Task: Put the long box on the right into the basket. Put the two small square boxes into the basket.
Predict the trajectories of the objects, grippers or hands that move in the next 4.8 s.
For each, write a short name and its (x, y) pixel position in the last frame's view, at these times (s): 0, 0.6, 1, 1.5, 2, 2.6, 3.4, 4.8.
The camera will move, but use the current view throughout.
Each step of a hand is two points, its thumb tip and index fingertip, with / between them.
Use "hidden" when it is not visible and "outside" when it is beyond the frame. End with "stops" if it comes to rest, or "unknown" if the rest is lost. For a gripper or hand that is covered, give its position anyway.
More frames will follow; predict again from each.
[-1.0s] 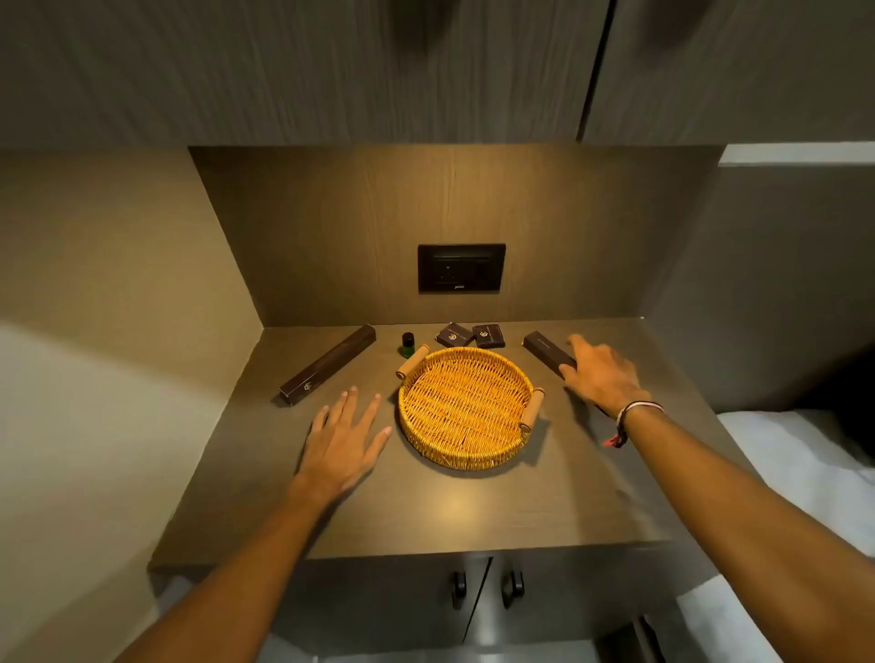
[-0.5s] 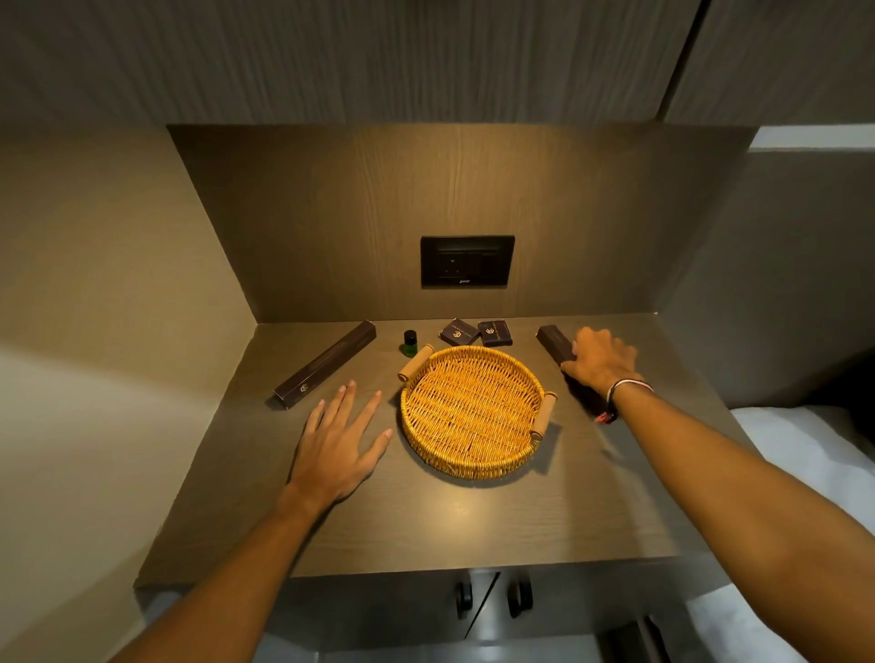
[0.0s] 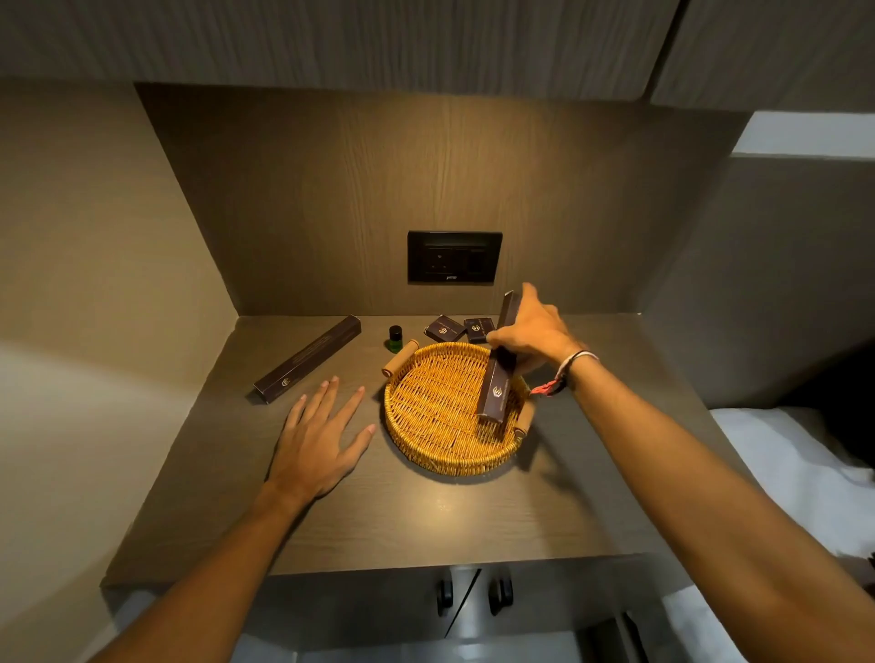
long dark brown box: (500, 358) (501, 399) (499, 401) stops
small square brown box: (479, 329) (479, 329) (479, 329) (470, 329) (478, 310) (437, 435) stops
small square brown box: (446, 329) (446, 329) (446, 329) (446, 329) (446, 329) (446, 329) (439, 326) (460, 415)
right hand: (484, 340)/(521, 291) (486, 369)/(526, 335) (484, 370)/(520, 349) (471, 345)/(468, 318) (478, 326)/(481, 301) (438, 446)/(436, 413) (433, 339)/(444, 320) (424, 415)/(437, 393)

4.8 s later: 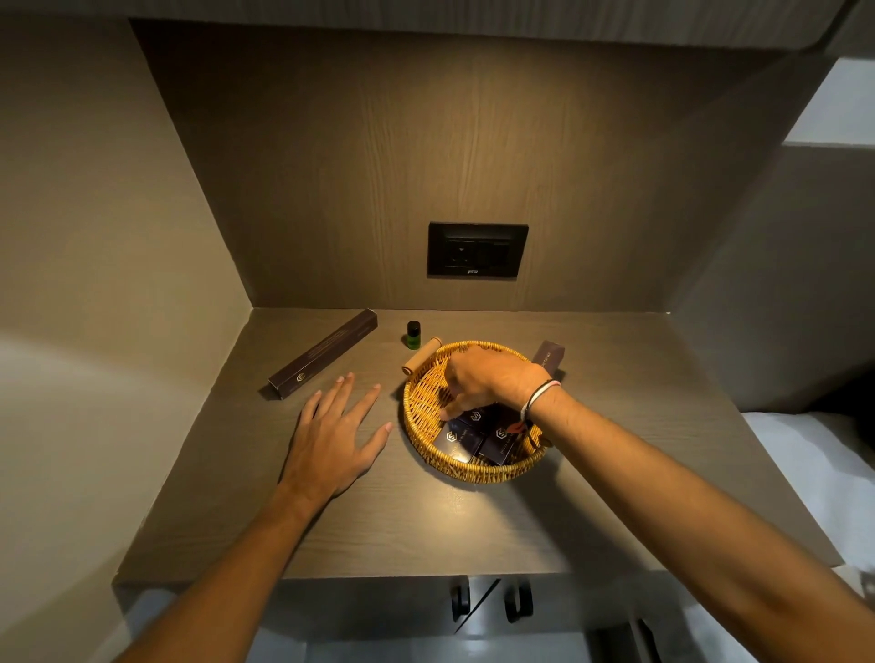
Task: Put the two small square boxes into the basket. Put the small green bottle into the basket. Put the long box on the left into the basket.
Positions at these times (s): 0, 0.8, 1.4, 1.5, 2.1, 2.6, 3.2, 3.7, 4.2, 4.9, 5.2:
small green bottle: (413, 334) (410, 336) (489, 324) (497, 342) (501, 353) (521, 359) stops
long dark brown box: (324, 353) (324, 353) (324, 353) (324, 353) (324, 353) (324, 353) (324, 353) (326, 353) (457, 330) (481, 354) (486, 355)
left hand: (386, 424)/(375, 383) (385, 424)/(374, 382) (385, 424)/(374, 383) (385, 424)/(374, 383) (386, 423)/(375, 383) (385, 423)/(374, 383) (385, 424)/(375, 387) (311, 373)/(311, 353) (432, 362)/(428, 344) (448, 375)/(446, 356) (447, 379)/(437, 361)
right hand: (443, 417)/(458, 394) (409, 334)/(417, 314) (486, 324)/(499, 322) (500, 344)/(507, 338) (498, 361)/(497, 335) (486, 316)/(499, 307) (578, 397)/(585, 370) (571, 396)/(581, 369) stops

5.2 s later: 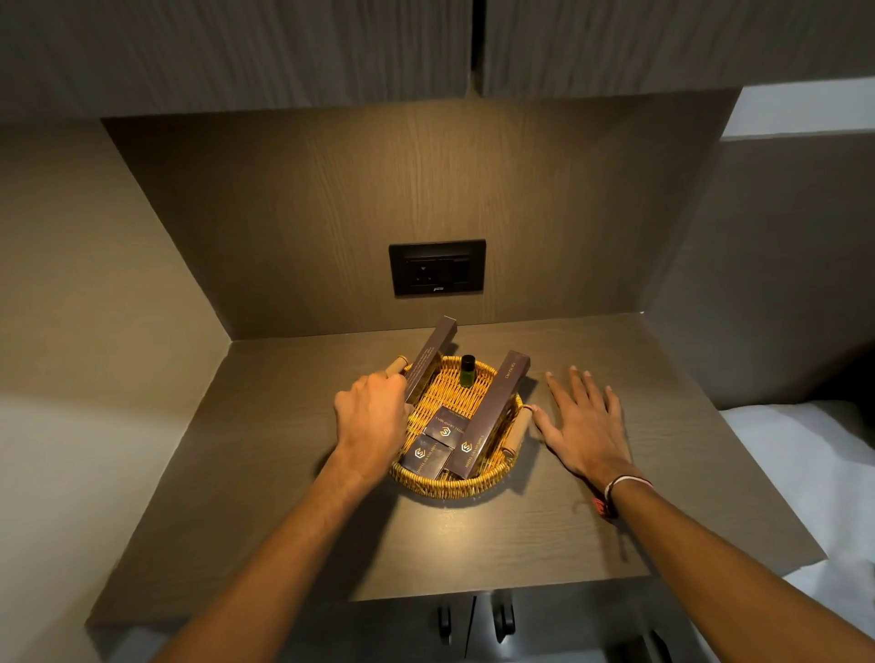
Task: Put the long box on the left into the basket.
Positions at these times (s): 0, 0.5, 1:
long dark brown box: (421, 372) (396, 397) (396, 397)
left hand: (411, 397)/(401, 380) (403, 365)/(410, 332) (380, 397)/(382, 397)
right hand: (537, 403)/(552, 371) (520, 422)/(526, 401) (501, 420)/(501, 381)

